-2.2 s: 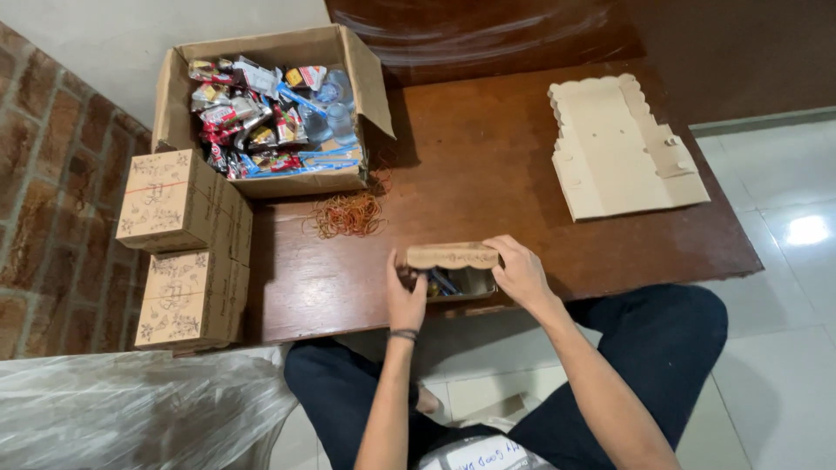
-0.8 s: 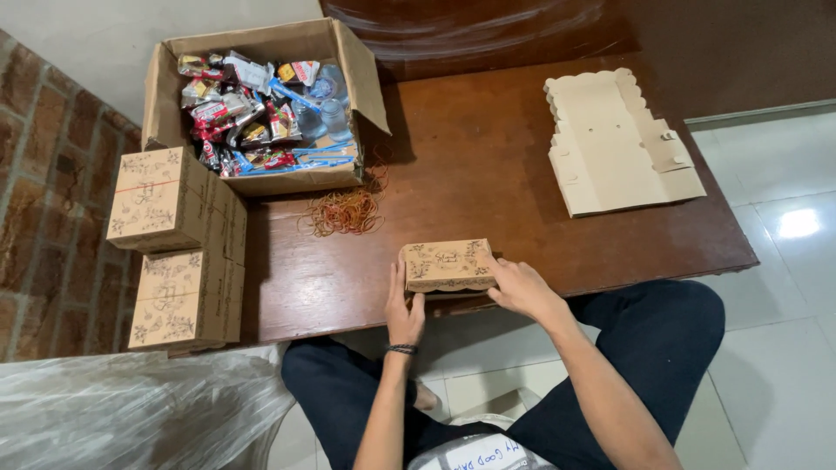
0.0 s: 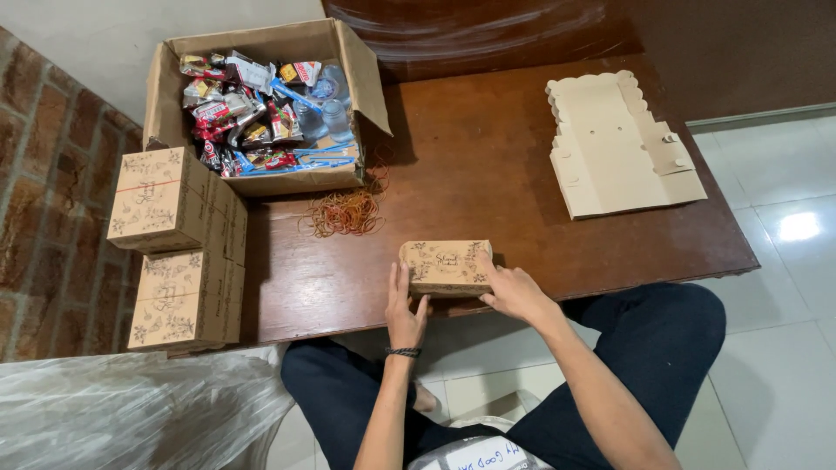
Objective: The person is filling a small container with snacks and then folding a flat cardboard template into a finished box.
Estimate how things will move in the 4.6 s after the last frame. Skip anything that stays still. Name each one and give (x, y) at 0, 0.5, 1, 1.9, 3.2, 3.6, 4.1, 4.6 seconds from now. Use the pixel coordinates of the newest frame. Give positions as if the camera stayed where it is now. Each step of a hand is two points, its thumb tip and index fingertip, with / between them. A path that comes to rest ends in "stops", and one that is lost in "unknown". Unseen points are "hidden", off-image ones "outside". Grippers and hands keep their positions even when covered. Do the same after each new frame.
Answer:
left hand: (425, 297)/(403, 262) (428, 297)/(419, 273) (431, 295)/(413, 273) (423, 272)/(405, 279) (417, 282)/(396, 265) (417, 283)/(411, 260) (418, 286)/(397, 265) (415, 281)/(401, 266)
right hand: (482, 302)/(478, 254) (475, 310)/(479, 252) (474, 277)/(503, 254) (476, 270)/(492, 271) (459, 290)/(495, 257) (456, 289)/(487, 251) (456, 287)/(481, 243) (457, 285)/(485, 252)

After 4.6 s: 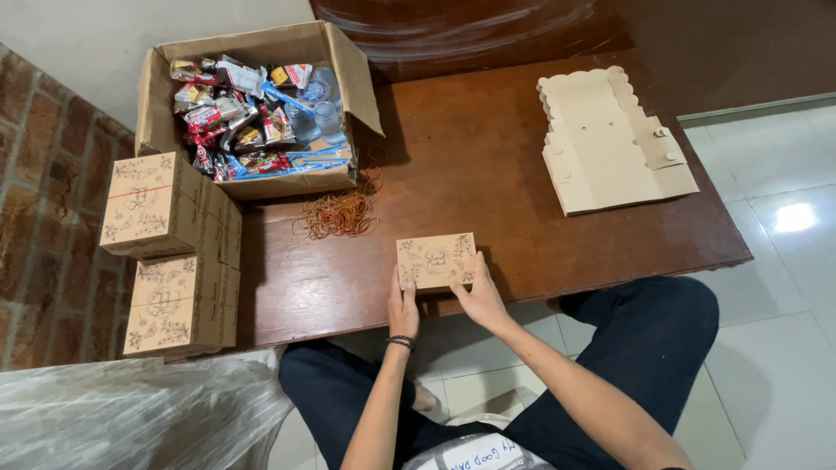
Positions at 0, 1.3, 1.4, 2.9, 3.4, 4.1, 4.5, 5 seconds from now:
thin rubber band: hidden (316, 237) (317, 238) (351, 286) (427, 282) (437, 273) (444, 271) (448, 276)
left hand: (410, 281)/(396, 266) (320, 239)/(314, 244) (319, 242)/(314, 244) (361, 279)/(359, 279) (430, 285)/(419, 264) (437, 278)/(431, 266) (442, 275)/(440, 264) (444, 279)/(442, 268)
right hand: (451, 284)/(479, 251) (471, 247)/(495, 225) (471, 249)/(495, 225) (459, 263)/(465, 237) (429, 285)/(427, 269) (442, 266)/(439, 266) (460, 259)/(455, 251) (459, 268)/(448, 253)

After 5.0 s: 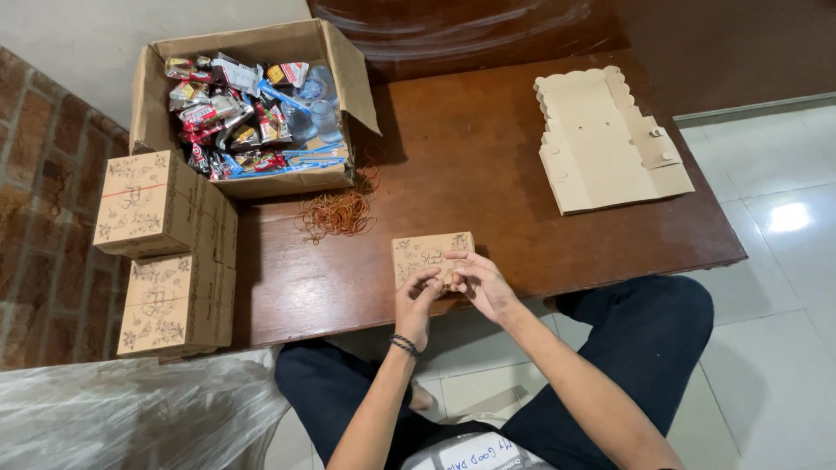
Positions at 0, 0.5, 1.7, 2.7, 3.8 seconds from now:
thin rubber band: (445, 277) (448, 287) (479, 249) (472, 250) (470, 244)
left hand: (441, 280)/(440, 269) (443, 290)/(436, 292) (453, 234)/(455, 241) (450, 241)/(446, 240) (449, 224)/(454, 226)
right hand: (457, 269)/(446, 254) (456, 273)/(444, 254) (476, 297)/(489, 261) (475, 299)/(473, 262) (451, 283)/(460, 245)

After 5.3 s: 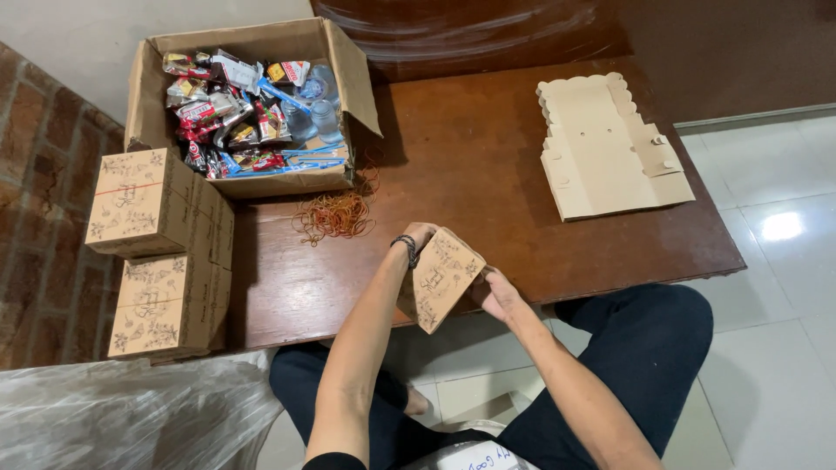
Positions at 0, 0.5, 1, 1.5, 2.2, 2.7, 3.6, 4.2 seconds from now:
left hand: (437, 239)/(446, 235) (440, 241)/(435, 241) (427, 253)/(429, 255) (445, 242)/(447, 253) (415, 261)/(420, 254) (415, 262)/(424, 257) (412, 267)/(408, 255) (412, 270)/(408, 261)
right hand: (469, 275)/(463, 261) (472, 281)/(463, 264) (481, 275)/(477, 271) (481, 255)/(461, 259) (479, 257)/(471, 260) (467, 261)/(469, 264) (464, 266)/(467, 263) (455, 264)/(463, 257)

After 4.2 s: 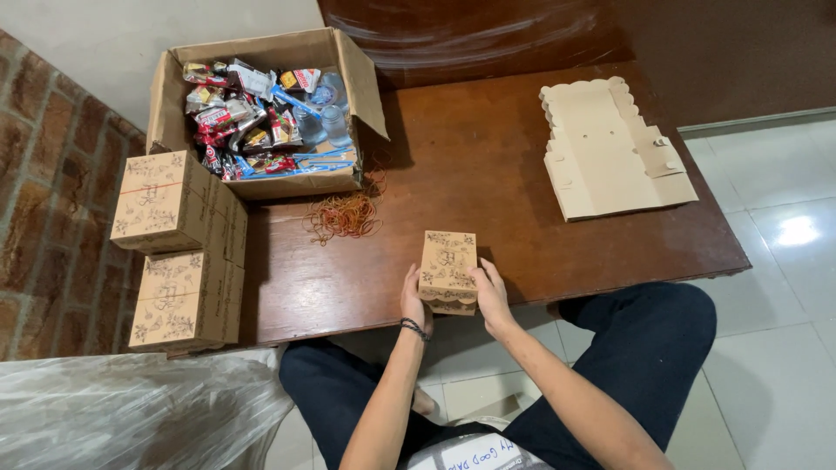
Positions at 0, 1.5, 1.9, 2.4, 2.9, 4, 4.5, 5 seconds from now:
small floral kraft snack box: (448, 270) (447, 271) (450, 272) (448, 274) (425, 285) (132, 295) (128, 285) (131, 284)
thin rubber band: (448, 266) (447, 269) (450, 270) (447, 274) (421, 281) (120, 295) (117, 280) (121, 280)
left hand: (417, 271)/(414, 264) (421, 263)/(420, 268) (429, 272)/(424, 266) (425, 285)/(407, 293) (419, 298)/(396, 309) (132, 337)/(107, 307) (117, 317)/(108, 330) (114, 308)/(91, 353)
right hand: (460, 264)/(467, 258) (461, 271)/(473, 257) (467, 254)/(468, 262) (452, 264)/(455, 276) (447, 265)/(456, 276) (459, 272)/(448, 273) stops

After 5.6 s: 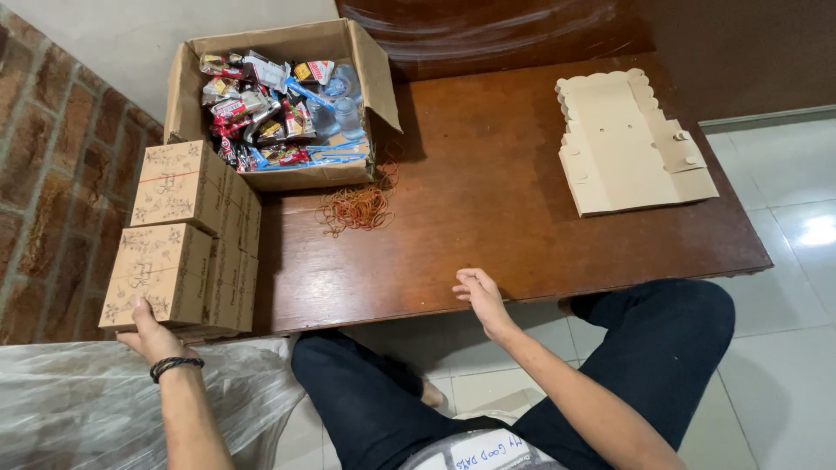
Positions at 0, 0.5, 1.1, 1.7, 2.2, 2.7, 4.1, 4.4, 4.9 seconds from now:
left hand: (136, 300)/(117, 340) (140, 301)/(120, 342) (143, 303)/(122, 329) (192, 298)/(112, 339) (213, 292)/(102, 334) (209, 298)/(105, 335) (293, 298)/(251, 280) (374, 270)/(363, 238) (383, 291)/(373, 269)
right hand: (463, 275)/(455, 278) (462, 276)/(454, 279) (460, 277)/(452, 280) (457, 282)/(451, 281) (454, 284)/(450, 282) (451, 289)/(450, 283) (578, 220)/(601, 211) (571, 220)/(596, 217) (585, 217)/(596, 214)

